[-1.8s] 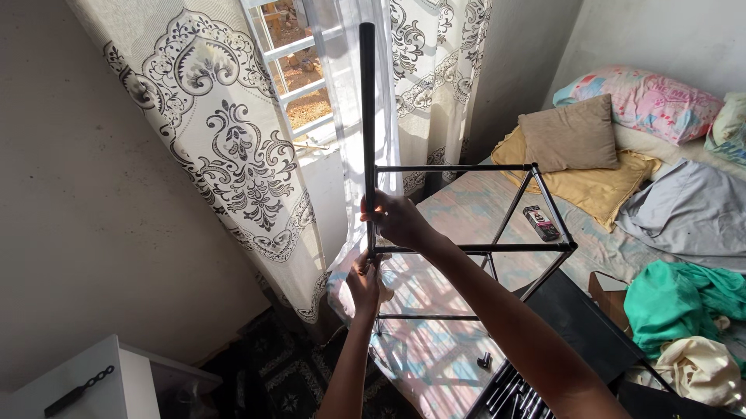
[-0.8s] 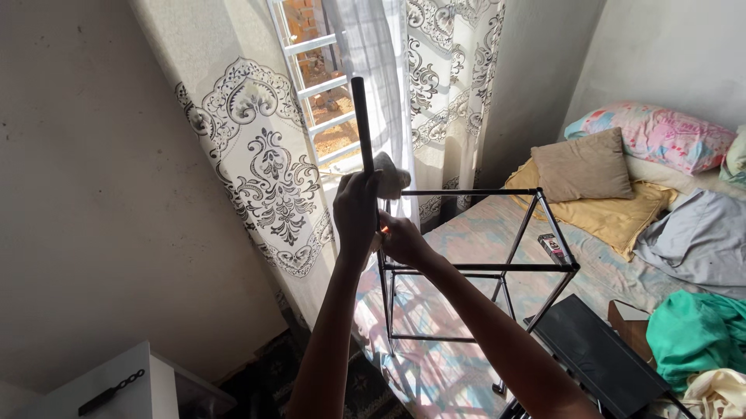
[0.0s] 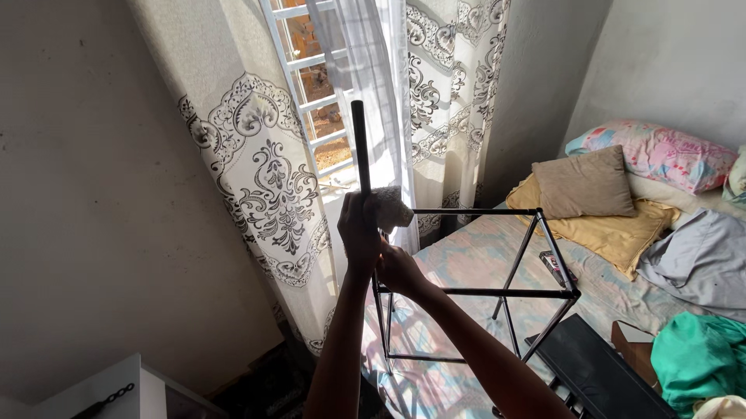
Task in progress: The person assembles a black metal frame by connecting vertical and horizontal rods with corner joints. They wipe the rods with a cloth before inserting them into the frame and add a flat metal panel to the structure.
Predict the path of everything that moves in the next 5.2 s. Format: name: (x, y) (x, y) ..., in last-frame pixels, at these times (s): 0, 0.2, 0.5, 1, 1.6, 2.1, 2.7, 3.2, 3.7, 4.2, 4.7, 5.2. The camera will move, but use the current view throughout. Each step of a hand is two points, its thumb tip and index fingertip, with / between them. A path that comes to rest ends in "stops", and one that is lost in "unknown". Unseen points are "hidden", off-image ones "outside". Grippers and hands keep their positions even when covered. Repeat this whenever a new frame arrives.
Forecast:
black metal rack frame: (462, 293) (463, 286) (461, 282) (471, 276) (471, 270) (470, 266) (467, 260) (471, 254) (478, 258) (476, 253) (471, 258) (483, 269)
long black metal rod: (365, 192) (366, 180) (362, 176) (385, 166) (399, 174) (384, 179) (362, 188) (364, 179) (385, 157) (372, 162) (369, 164) (395, 173)
off-white wiping cloth: (392, 209) (389, 204) (387, 207) (350, 322) (385, 320) (388, 310) (383, 310) (388, 306) (385, 288) (385, 288) (385, 306) (386, 316)
left hand: (368, 197)/(371, 199) (367, 195)/(370, 194) (367, 192)/(370, 194) (378, 282)/(370, 276) (390, 286)/(388, 285) (383, 285)/(381, 281) (380, 286)/(377, 277) (387, 280)/(378, 268) (389, 256)/(388, 241) (391, 259)/(384, 250) (386, 277)/(382, 263) (386, 277)/(383, 261)
right hand: (373, 257)/(369, 235) (375, 255)/(369, 232) (371, 251)/(366, 225) (374, 234)/(379, 227) (405, 195)/(398, 228) (388, 205)/(383, 234) (375, 214)/(370, 242) (381, 205)/(382, 238) (388, 172)/(380, 179) (379, 149)/(382, 183) (383, 146)/(383, 187) (431, 192)/(431, 188)

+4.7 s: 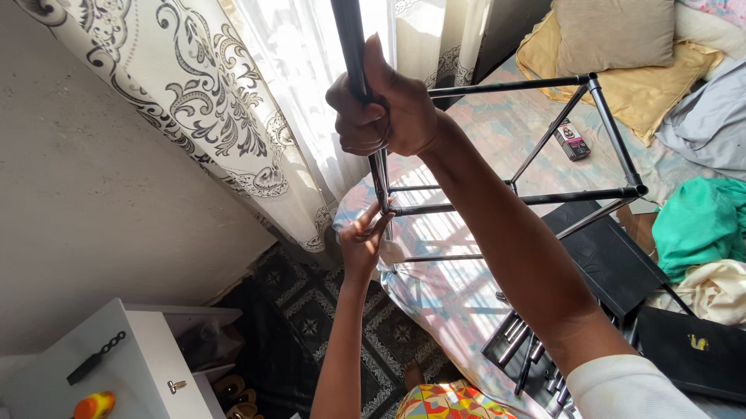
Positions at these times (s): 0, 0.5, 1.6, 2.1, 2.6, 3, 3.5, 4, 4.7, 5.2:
black metal rack frame: (499, 186) (511, 196) (324, 349) outside (386, 395) (379, 382) (378, 387) (382, 396) (399, 411) (399, 411)
long black metal rod: (358, 76) (392, 69) outside outside outside outside outside outside hidden hidden
off-white wiping cloth: (390, 251) (391, 259) outside outside outside outside outside outside outside outside
left hand: (389, 216)/(382, 198) (389, 214)/(384, 193) outside outside outside outside outside outside outside outside
right hand: (381, 37)/(385, 113) (455, 108)/(452, 96) (435, 287)/(428, 264) (422, 356)/(411, 334) (452, 362)/(441, 337) (452, 358)/(439, 333) (447, 369)/(439, 342) (461, 385)/(453, 364) outside outside

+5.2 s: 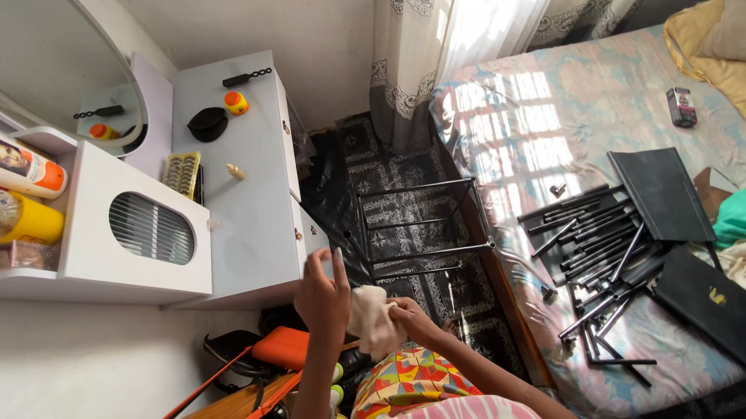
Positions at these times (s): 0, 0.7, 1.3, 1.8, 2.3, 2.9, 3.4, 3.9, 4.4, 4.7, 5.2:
off-white wiping cloth: (373, 320) (391, 310) (394, 287) (435, 329) (413, 314) (476, 285) (525, 315) (536, 315) (561, 329) (580, 299) (540, 287)
second black metal rod: (627, 254) (627, 254) (627, 254) (627, 254) (627, 254) (627, 254) (627, 254) (627, 254) (627, 254) (604, 242) (584, 230)
left hand: (336, 256)/(328, 254) (367, 181)/(372, 210) (375, 184)/(378, 213) (355, 169)/(370, 185) (378, 184)/(365, 203) (391, 188)/(379, 187) (517, 327)/(521, 309) (533, 312)/(529, 299) (515, 316)/(508, 308) (497, 319)/(486, 313) (497, 314)/(487, 307)
right hand: (385, 309)/(379, 319) (392, 304)/(401, 298) (400, 280)/(403, 286) (438, 323)/(439, 323) (420, 312)/(420, 312) (475, 298)/(482, 284) (536, 305)/(525, 306) (546, 317)/(538, 307) (582, 312)/(576, 334) (584, 271)/(594, 276) (547, 266)/(545, 271)

